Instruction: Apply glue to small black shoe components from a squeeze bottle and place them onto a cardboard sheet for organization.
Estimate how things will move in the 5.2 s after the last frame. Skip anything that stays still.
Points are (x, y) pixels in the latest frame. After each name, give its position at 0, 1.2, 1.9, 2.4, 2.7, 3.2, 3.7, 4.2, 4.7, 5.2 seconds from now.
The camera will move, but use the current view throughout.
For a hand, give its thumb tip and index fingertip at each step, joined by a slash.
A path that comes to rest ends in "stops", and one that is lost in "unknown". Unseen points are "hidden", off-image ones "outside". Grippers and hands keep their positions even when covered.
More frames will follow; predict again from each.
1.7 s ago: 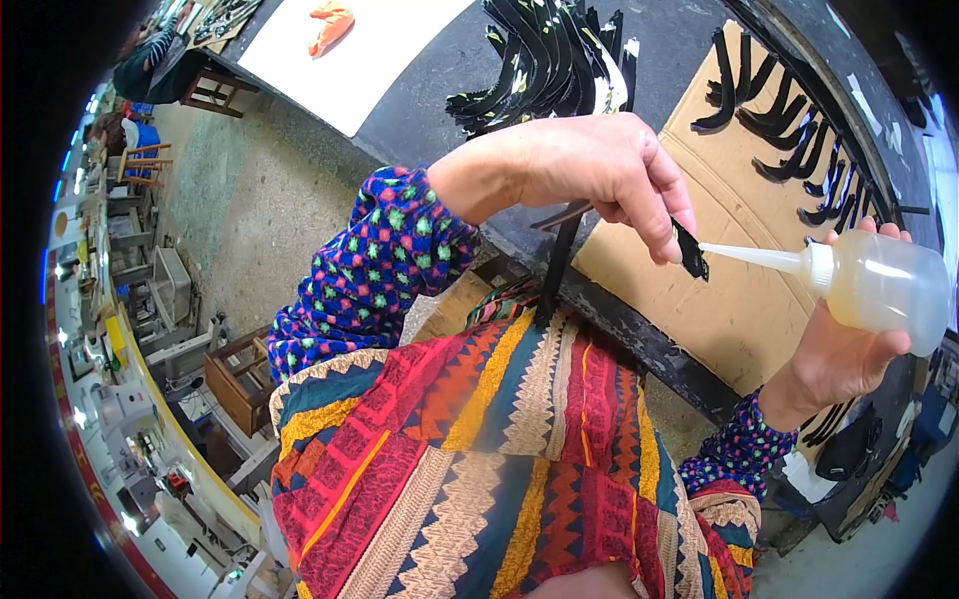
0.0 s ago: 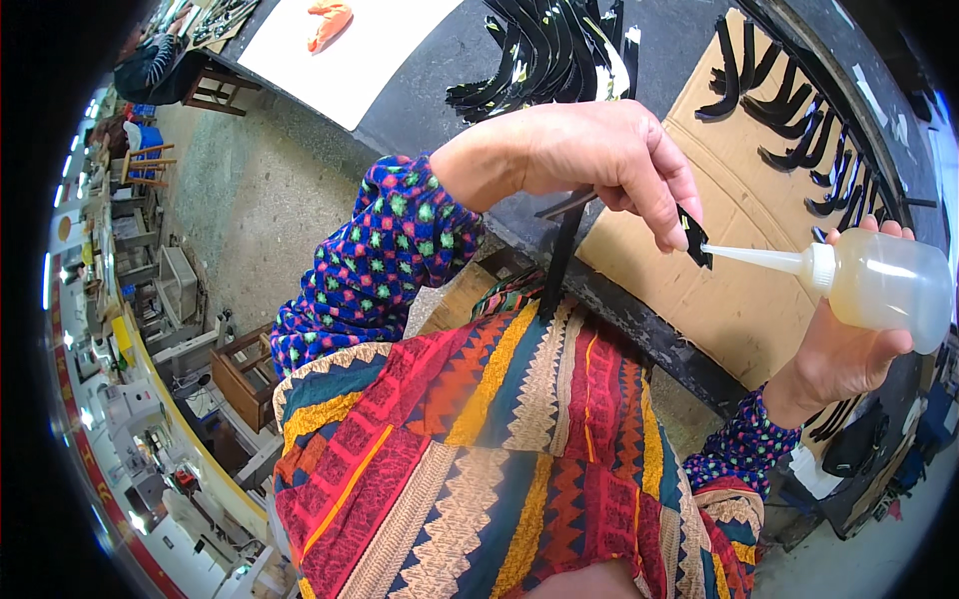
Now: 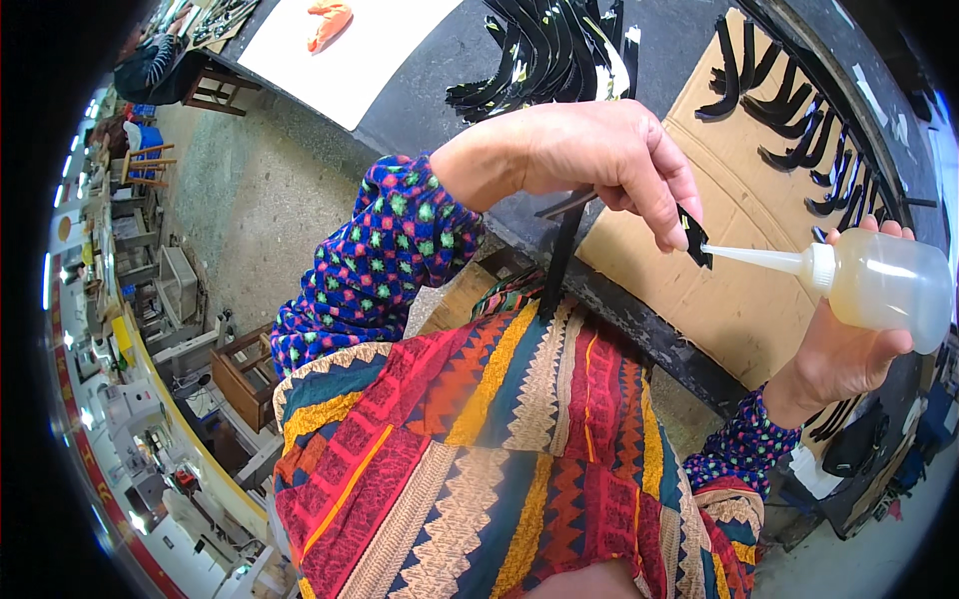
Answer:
translucent glue squeeze bottle: hidden (864, 288) (884, 294) (878, 299) (884, 316) (877, 336) (839, 458) (791, 495) (823, 412) (841, 330)
curved black strip: (637, 202) (641, 196) (642, 199) (641, 196) (649, 208) (671, 237) (780, 265) (780, 336) (811, 342) hidden
curved black strip: (560, 258) (560, 258) (560, 258) (560, 258) (560, 258) (560, 258) (560, 258) (560, 258) (543, 237) (528, 220)
left hand: (671, 242)/(685, 223) (675, 232)/(686, 212) (675, 242)/(688, 221) (670, 240)/(685, 219) (679, 254)/(691, 232) (699, 289)/(711, 271) (806, 270)/(800, 259) (818, 303)/(818, 296) (616, 166)/(612, 142) (521, 308)/(535, 298)

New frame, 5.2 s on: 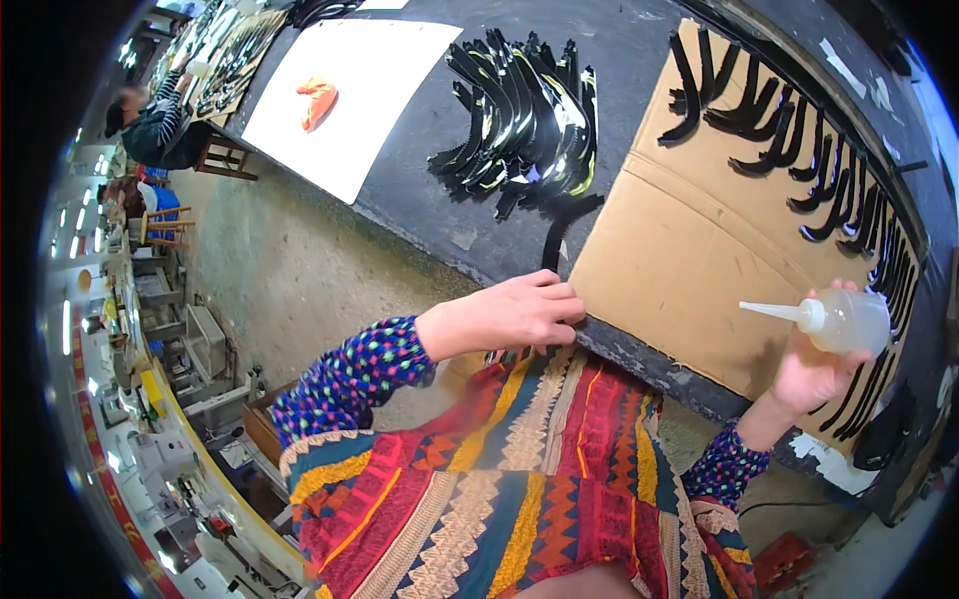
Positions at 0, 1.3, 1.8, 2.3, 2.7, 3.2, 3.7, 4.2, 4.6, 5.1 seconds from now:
translucent glue squeeze bottle: (845, 322) (887, 260) (887, 272) (888, 284) (894, 291) (892, 292) (891, 297) hidden hidden hidden
curved black strip: (550, 267) (593, 236) (587, 236) (592, 248) (601, 257) (605, 268) (606, 270) stops
left hand: (551, 344)/(562, 334) (618, 242)/(625, 248) (619, 243)/(618, 257) (631, 261)/(634, 265) (640, 276)/(646, 281) (646, 291)/(651, 295) unknown
right hand: (867, 359)/(860, 293) (921, 343)/(911, 196) unknown

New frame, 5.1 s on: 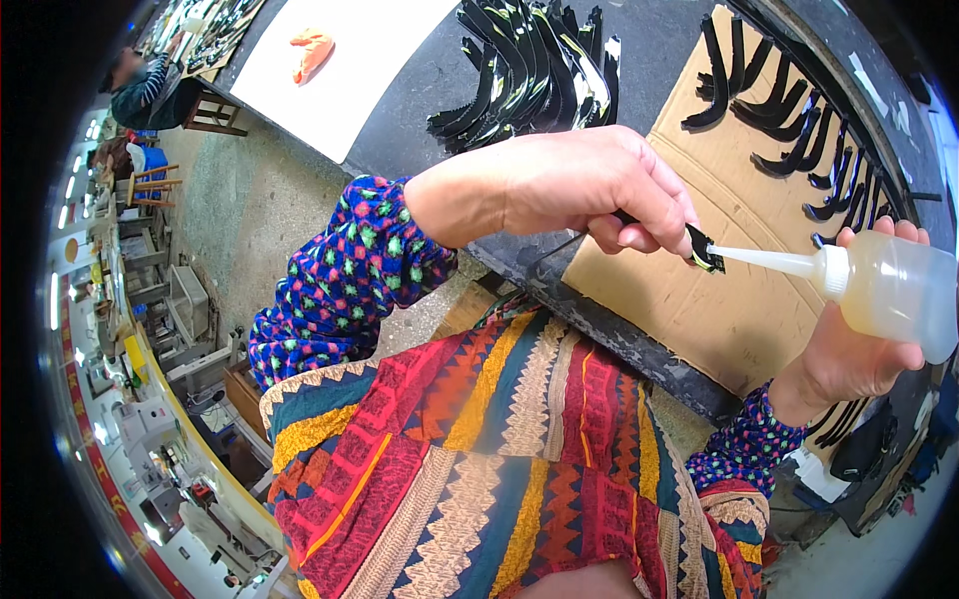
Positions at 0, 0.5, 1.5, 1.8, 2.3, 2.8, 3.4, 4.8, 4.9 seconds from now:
translucent glue squeeze bottle: hidden (887, 292) (888, 296) (886, 295) hidden hidden hidden (827, 493) (821, 484)
curved black strip: (635, 220) (641, 224) (640, 241) (642, 244) (640, 246) (645, 248) (651, 250) (838, 369) (823, 344)
left hand: (683, 244)/(687, 252) (685, 243)/(686, 249) (685, 264)/(686, 269) stops

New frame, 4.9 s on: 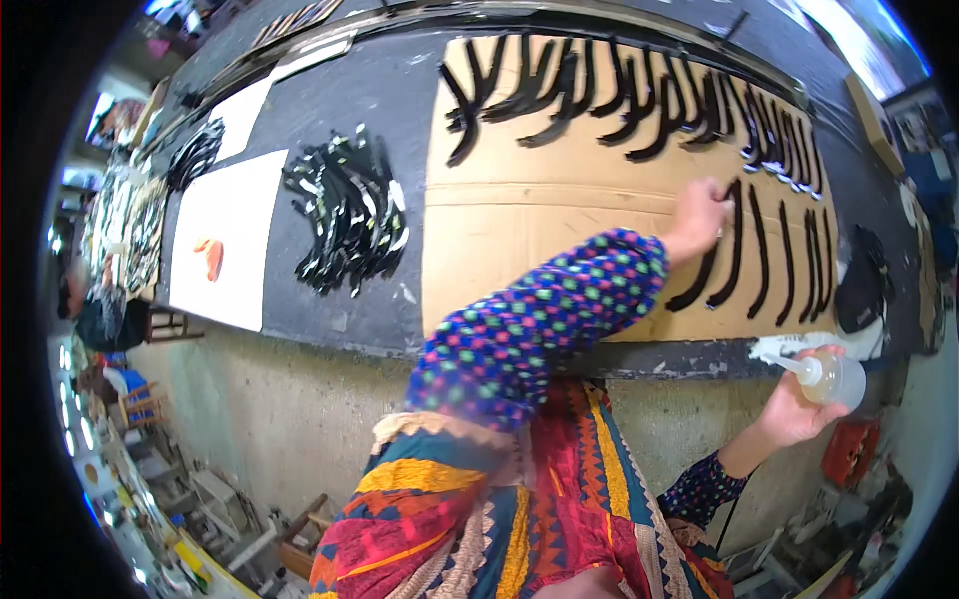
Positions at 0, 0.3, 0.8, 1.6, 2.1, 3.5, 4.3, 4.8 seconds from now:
translucent glue squeeze bottle: (832, 380) (828, 329) (779, 234) (724, 155) (653, 161) (680, 194) (674, 197) (670, 198)
curved black strip: (707, 258) (457, 417) stops
curved black strip: hidden hidden (401, 191) (361, 266) (337, 307) (359, 327) (359, 339) (363, 338)
left hand: (726, 206)/(713, 206) (640, 189)/(633, 158) (388, 155)/(348, 151) (366, 235)/(398, 232) (358, 320)/(371, 312) (376, 333)/(394, 322) (380, 349)/(396, 339) (385, 349)/(400, 339)
right hand: (844, 412)/(845, 354) (843, 362)/(836, 305) (816, 266)/(782, 199) (801, 195)/(722, 96) (739, 259)/(665, 49) (753, 342)/(703, 64) unknown

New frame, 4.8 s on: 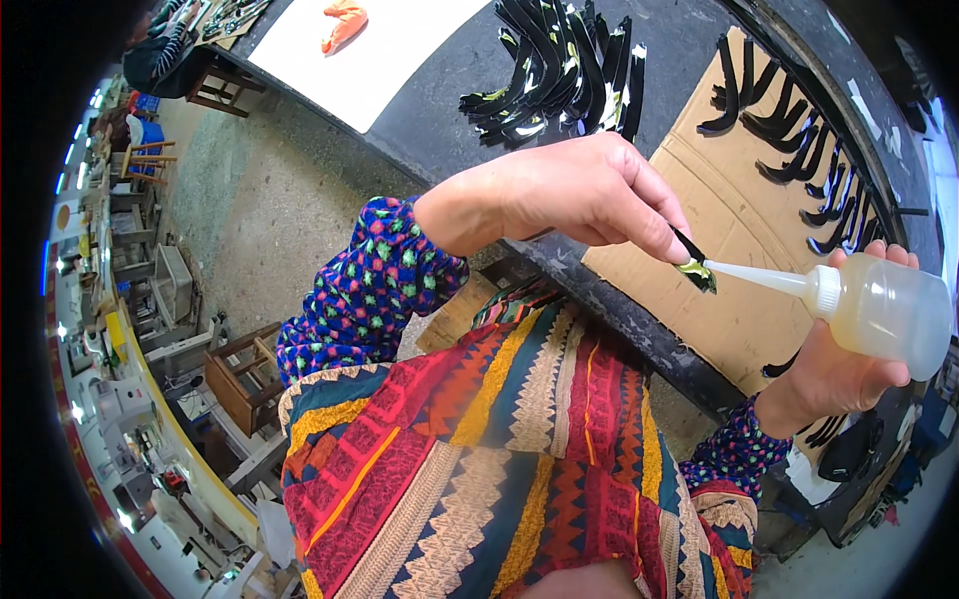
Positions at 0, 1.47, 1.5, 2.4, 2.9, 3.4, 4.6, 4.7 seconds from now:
translucent glue squeeze bottle: (878, 307) hidden hidden (872, 311) hidden hidden (849, 471) (838, 477)
curved black strip: (640, 228) hidden hidden hidden (652, 236) (657, 235) (786, 338) (797, 331)

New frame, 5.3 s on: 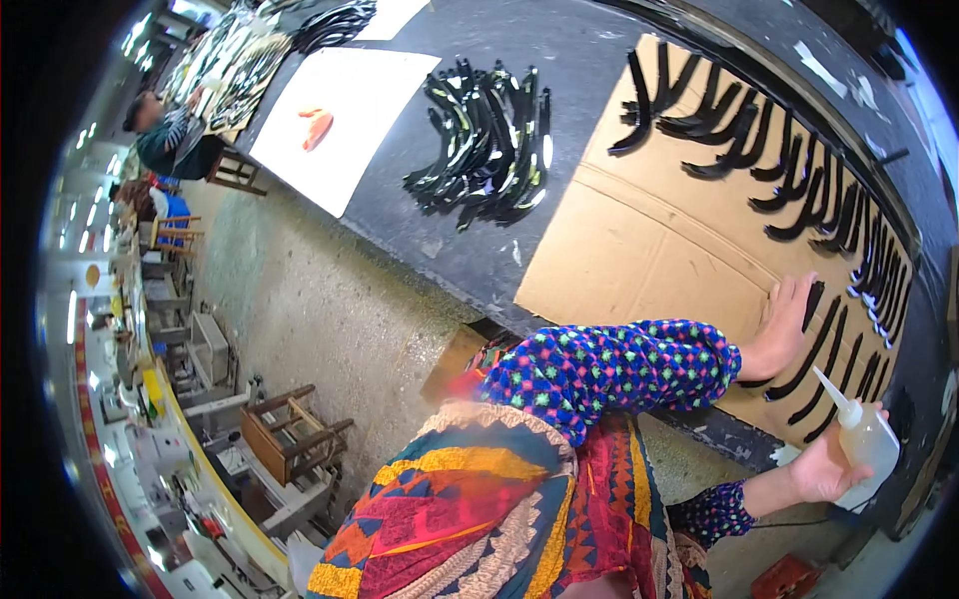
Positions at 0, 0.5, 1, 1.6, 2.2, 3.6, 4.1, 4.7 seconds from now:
translucent glue squeeze bottle: (866, 439) (870, 399) (848, 320) (856, 308) (845, 298) (843, 315) (838, 299) (835, 297)
curved black strip: (802, 329) (775, 355) stops
curved black strip: (539, 157) (550, 153) (559, 153) (606, 234) (555, 281) (551, 293) (552, 300) (550, 302)
left hand: (791, 310)/(809, 272) (547, 118)/(529, 105) (564, 120)/(538, 106) (620, 225)/(640, 228) (543, 295)/(563, 293) (551, 310)/(565, 312) (552, 320)/(569, 323) (551, 326)/(570, 325)
right hand: (871, 471)/(885, 422) (878, 435)/(888, 377) (871, 360)/(867, 287) (881, 364)/(872, 266) (878, 393)/(881, 220) (869, 406)/(878, 230) (862, 396)/(868, 223) (858, 389)/(864, 221)

